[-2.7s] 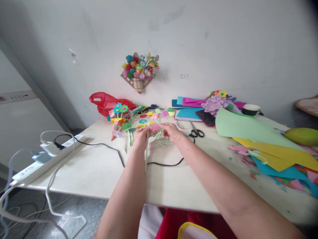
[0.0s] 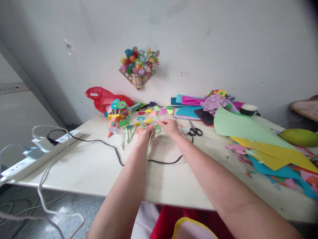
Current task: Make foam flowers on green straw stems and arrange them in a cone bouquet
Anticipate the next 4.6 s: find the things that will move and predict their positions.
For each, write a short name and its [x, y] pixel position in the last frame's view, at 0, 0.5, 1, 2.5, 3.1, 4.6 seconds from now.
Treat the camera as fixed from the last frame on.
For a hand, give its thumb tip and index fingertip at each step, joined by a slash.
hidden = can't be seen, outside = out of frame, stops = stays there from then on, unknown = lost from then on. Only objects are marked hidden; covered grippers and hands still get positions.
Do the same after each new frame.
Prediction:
pink foam flower: [155, 123] [154, 123] [156, 120] [155, 122] [156, 123] [144, 119]
light green straw stem: [148, 150] [148, 150] [148, 147] [149, 147] [148, 147] [148, 143]
left hand: [157, 126]/[156, 127] [157, 127]/[156, 126] [156, 125]/[153, 124] [158, 127]/[156, 125] [159, 127]/[157, 128] [146, 121]/[144, 122]
right hand: [157, 122]/[157, 124] [156, 122]/[156, 124] [161, 121]/[158, 119] [158, 124]/[156, 123] [157, 125]/[157, 123] [147, 135]/[152, 139]

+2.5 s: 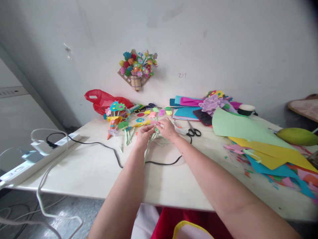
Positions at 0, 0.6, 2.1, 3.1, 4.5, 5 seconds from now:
pink foam flower: [154, 123] [154, 124] [142, 121] hidden [137, 117] [126, 122]
light green straw stem: [148, 149] [147, 149] [146, 144] [156, 132] [153, 129] [145, 126]
black-handled scissors: [192, 131] [192, 131] [192, 131] [192, 131] [190, 126] [179, 116]
left hand: [157, 128]/[155, 126] [157, 129]/[155, 129] [145, 122]/[143, 124] [154, 126]/[151, 130] [152, 125]/[149, 128] [144, 123]/[141, 127]
right hand: [157, 126]/[154, 125] [156, 126]/[156, 125] [146, 137]/[151, 140] [157, 133]/[159, 134] [189, 131]/[192, 127] [178, 122]/[178, 119]

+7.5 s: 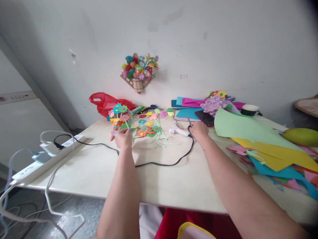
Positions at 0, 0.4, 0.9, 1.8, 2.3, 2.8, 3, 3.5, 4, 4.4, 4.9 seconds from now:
light green straw stem: hidden hidden hidden hidden hidden hidden hidden hidden [160, 131] [162, 121] [142, 128]
right hand: [190, 127]/[192, 127] [193, 129]/[195, 128] [194, 130]/[197, 127] [164, 131]/[163, 131] [138, 146]/[134, 145] unknown

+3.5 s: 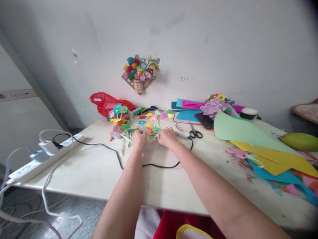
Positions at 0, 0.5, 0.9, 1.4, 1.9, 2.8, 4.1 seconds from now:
light green straw stem: hidden [159, 132] [162, 123] [142, 129] [160, 147] [152, 156] [153, 155]
left hand: [145, 131]/[147, 134] [148, 130]/[149, 134] [151, 129]/[152, 132] [143, 124]/[144, 127] [164, 138]/[165, 143] [161, 135]/[160, 137] [161, 133]/[160, 135]
right hand: [158, 137]/[160, 137] [163, 134]/[163, 134] [167, 128]/[164, 130] [150, 135]/[152, 140] [162, 123]/[163, 128] [162, 127]/[160, 128] [160, 131]/[157, 132]

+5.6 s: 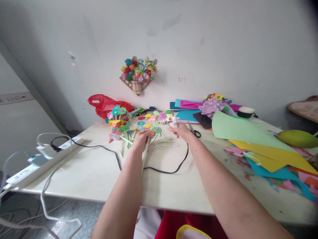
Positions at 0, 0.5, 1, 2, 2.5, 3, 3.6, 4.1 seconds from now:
light green straw stem: [146, 152] [146, 152] [146, 152] [146, 152] [146, 151] [144, 151] [135, 147] [137, 149]
white hot glue gun: [172, 123] [172, 123] [171, 124] [170, 124] [170, 123] [170, 123] [173, 131] [176, 133]
left hand: [153, 131]/[151, 131] [153, 132]/[152, 130] [153, 132]/[153, 131] [154, 132]/[154, 131] [154, 132]/[154, 131] [150, 131]/[150, 130] [134, 126]/[134, 126] [135, 127]/[135, 127]
right hand: [169, 129]/[171, 129] [168, 128]/[171, 132] [167, 129]/[170, 133] [166, 129]/[172, 133] [165, 130]/[172, 132] [166, 130]/[172, 133] [175, 133]/[176, 131] [154, 136]/[155, 133]

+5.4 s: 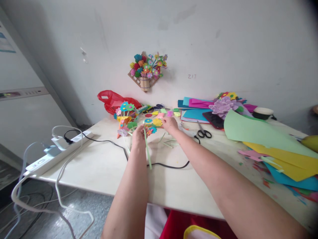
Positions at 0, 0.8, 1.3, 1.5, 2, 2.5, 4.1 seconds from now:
right hand: [163, 121]/[162, 123] [154, 133]/[152, 131] [155, 130]/[154, 131] [152, 129]/[152, 131] [151, 129]/[149, 129] [153, 129]/[151, 128] [151, 127]/[151, 126]

